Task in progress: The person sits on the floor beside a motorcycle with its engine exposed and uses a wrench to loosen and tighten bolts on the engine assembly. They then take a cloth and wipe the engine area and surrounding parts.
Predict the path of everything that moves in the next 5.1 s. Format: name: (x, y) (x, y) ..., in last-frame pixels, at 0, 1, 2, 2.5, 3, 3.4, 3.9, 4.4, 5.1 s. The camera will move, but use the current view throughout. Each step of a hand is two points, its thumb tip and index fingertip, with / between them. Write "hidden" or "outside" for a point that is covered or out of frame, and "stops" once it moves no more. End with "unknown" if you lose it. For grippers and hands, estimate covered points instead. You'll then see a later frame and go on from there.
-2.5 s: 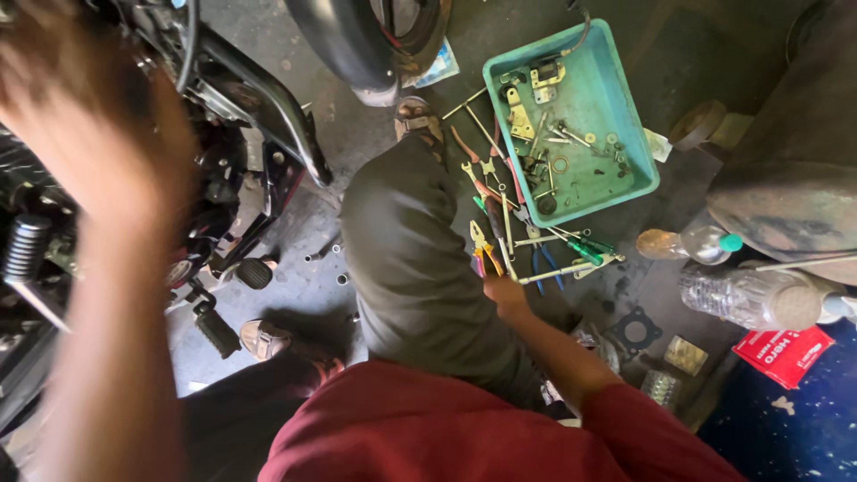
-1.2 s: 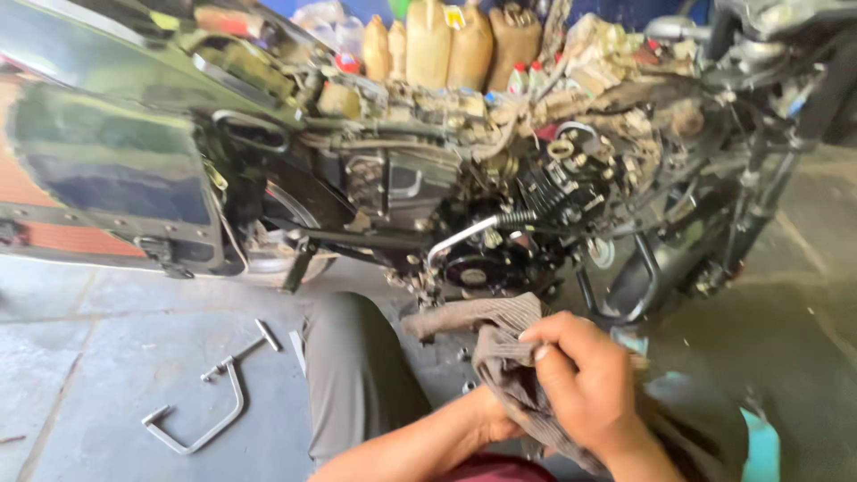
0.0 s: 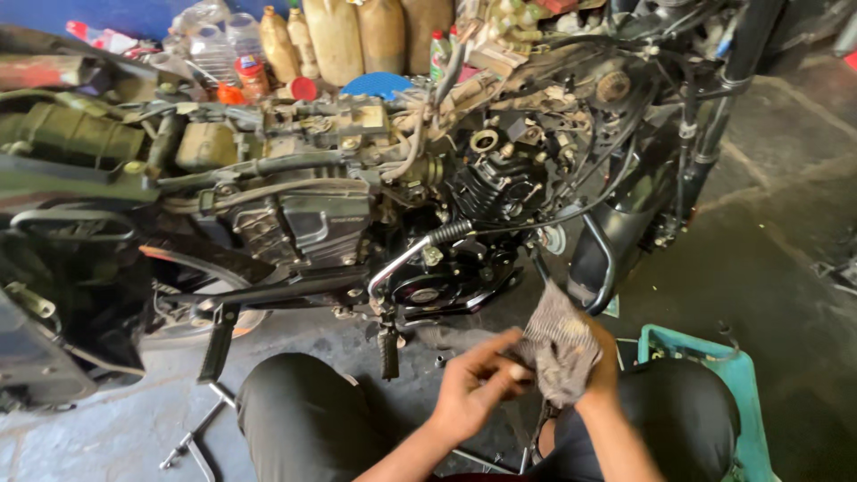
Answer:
grey-brown cloth rag: (558, 348) (483, 385) (496, 400) (450, 348) (454, 363) (480, 352) (509, 306) (504, 303) (498, 333)
left hand: (516, 384)/(515, 344) (470, 345)/(477, 344) (492, 351)/(497, 352) (447, 322)/(459, 324) (436, 314)/(455, 327) (469, 322)/(476, 326) (488, 315)/(495, 314) (493, 321)/(499, 319) (467, 322)/(477, 319)
right hand: (552, 333)/(548, 318) (497, 224)/(541, 179) (496, 230)/(524, 182) (483, 347)/(486, 311) (510, 323)/(510, 312) (508, 282)/(511, 286) (542, 188)/(548, 185) (523, 214)/(533, 188) (527, 290)/(534, 292)

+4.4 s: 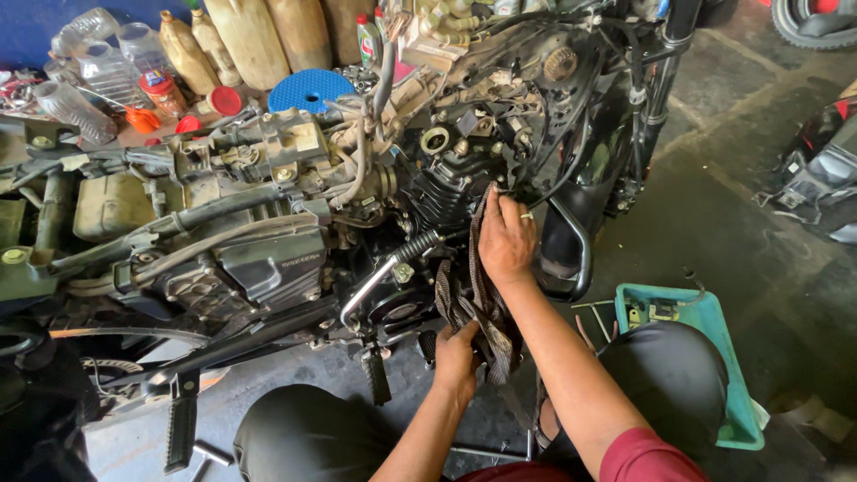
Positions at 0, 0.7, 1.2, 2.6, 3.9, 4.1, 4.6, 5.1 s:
grey-brown cloth rag: (482, 301) (481, 331) (473, 290) (473, 299) (476, 297) (470, 306) (475, 307) (472, 300)
left hand: (474, 320)/(479, 315) (447, 325)/(457, 319) (457, 322)/(465, 316) (461, 332)/(468, 327) (451, 316)/(462, 309) (452, 319)/(464, 313) (463, 325)/(475, 320) (463, 314)/(466, 308)
right hand: (486, 207)/(491, 179) (503, 284)/(510, 283) (486, 194)/(500, 198) (478, 192)/(488, 184) (503, 203)/(507, 203) (477, 195)/(487, 193) (482, 205)/(483, 201) (499, 203)/(499, 197)

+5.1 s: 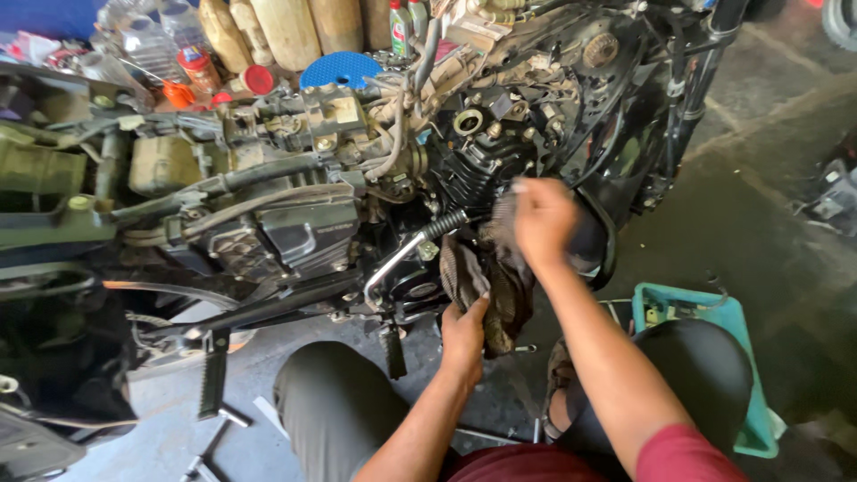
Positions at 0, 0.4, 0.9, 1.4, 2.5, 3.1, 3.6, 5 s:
grey-brown cloth rag: (493, 284) (490, 311) (544, 324) (517, 302) (512, 306) (517, 299) (513, 292) (525, 303)
left hand: (483, 296)/(486, 292) (502, 309)/(504, 307) (545, 368)/(526, 351) (523, 332)/(524, 333) (508, 333)/(511, 334) (519, 323)/(523, 324) (519, 324)/(524, 324) (527, 327)/(533, 328)
right hand: (527, 189)/(527, 183) (528, 287)/(534, 266) (556, 201)/(559, 190) (507, 176)/(516, 169) (519, 180)/(525, 181) (516, 189)/(513, 181) (512, 192)/(504, 185) (552, 222)/(551, 217)

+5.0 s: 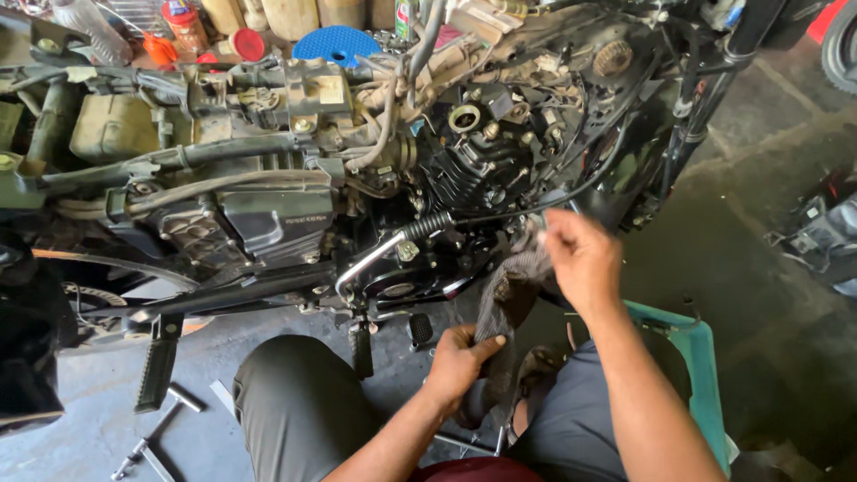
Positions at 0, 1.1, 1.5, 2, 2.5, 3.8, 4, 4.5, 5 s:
grey-brown cloth rag: (502, 315) (487, 302) (492, 304) (493, 303) (497, 308) (496, 307) (495, 306) (493, 306) (497, 318)
left hand: (501, 338)/(507, 339) (487, 330)/(494, 330) (496, 335)/(503, 335) (498, 335)/(504, 335) (496, 328)/(501, 328) (495, 337)/(500, 338) (495, 341)/(500, 342) (495, 339)/(501, 340) (483, 336)/(492, 337)
right hand: (539, 233)/(539, 228) (505, 191)/(502, 188) (501, 185)/(508, 187) (511, 191)/(509, 192) (520, 195)/(521, 193) (518, 194)/(519, 186) (516, 203)/(521, 192) (484, 210)/(482, 203) (523, 225)/(526, 215)

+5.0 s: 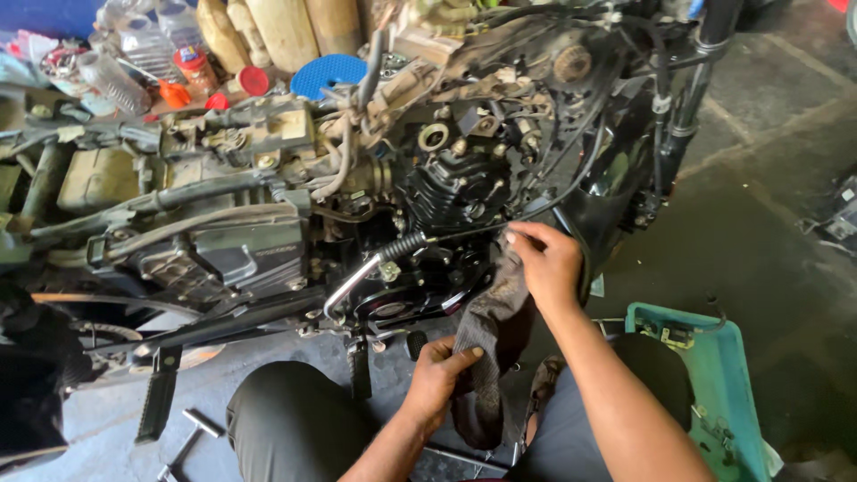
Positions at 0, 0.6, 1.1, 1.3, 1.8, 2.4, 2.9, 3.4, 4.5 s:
grey-brown cloth rag: (490, 332) (486, 321) (488, 310) (484, 316) (496, 316) (479, 310) (484, 317) (479, 312) (461, 290)
left hand: (477, 351)/(487, 352) (468, 346)/(471, 349) (472, 346)/(473, 348) (476, 347)/(477, 347) (473, 351)/(474, 352) (464, 350)/(464, 350) (469, 355)/(469, 355) (469, 354)/(469, 353) (478, 327)/(478, 330)
right hand: (510, 236)/(512, 225) (521, 200)/(527, 198) (508, 192)/(510, 176) (492, 214)/(497, 192) (517, 212)/(514, 204) (488, 193)/(498, 200) (499, 204)/(509, 207) (478, 194)/(485, 183) (427, 202)/(426, 165)

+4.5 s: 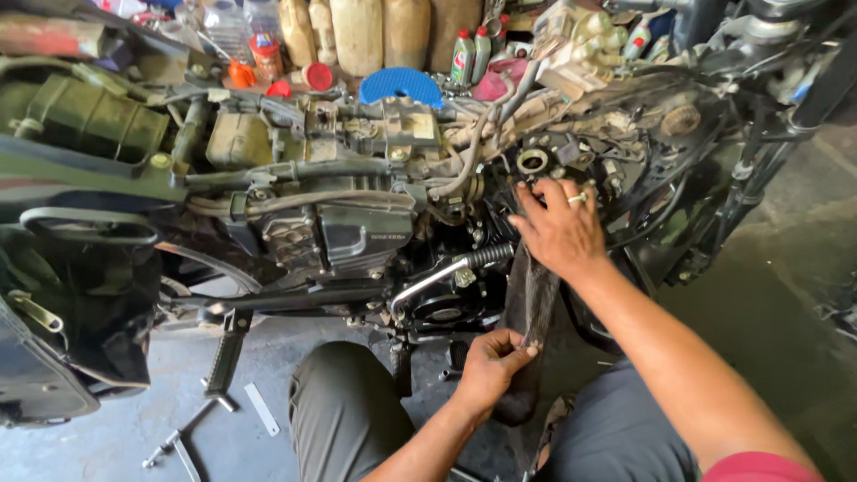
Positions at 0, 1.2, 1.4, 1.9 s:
grey-brown cloth rag: (528, 311) (548, 322) (546, 329) (537, 345)
left hand: (534, 349)/(533, 352) (537, 362)/(534, 364) (543, 372)/(537, 377) (505, 290)/(510, 305)
right hand: (513, 222)/(519, 188) (580, 239)/(575, 235) (574, 235)/(570, 223) (590, 266)/(597, 245)

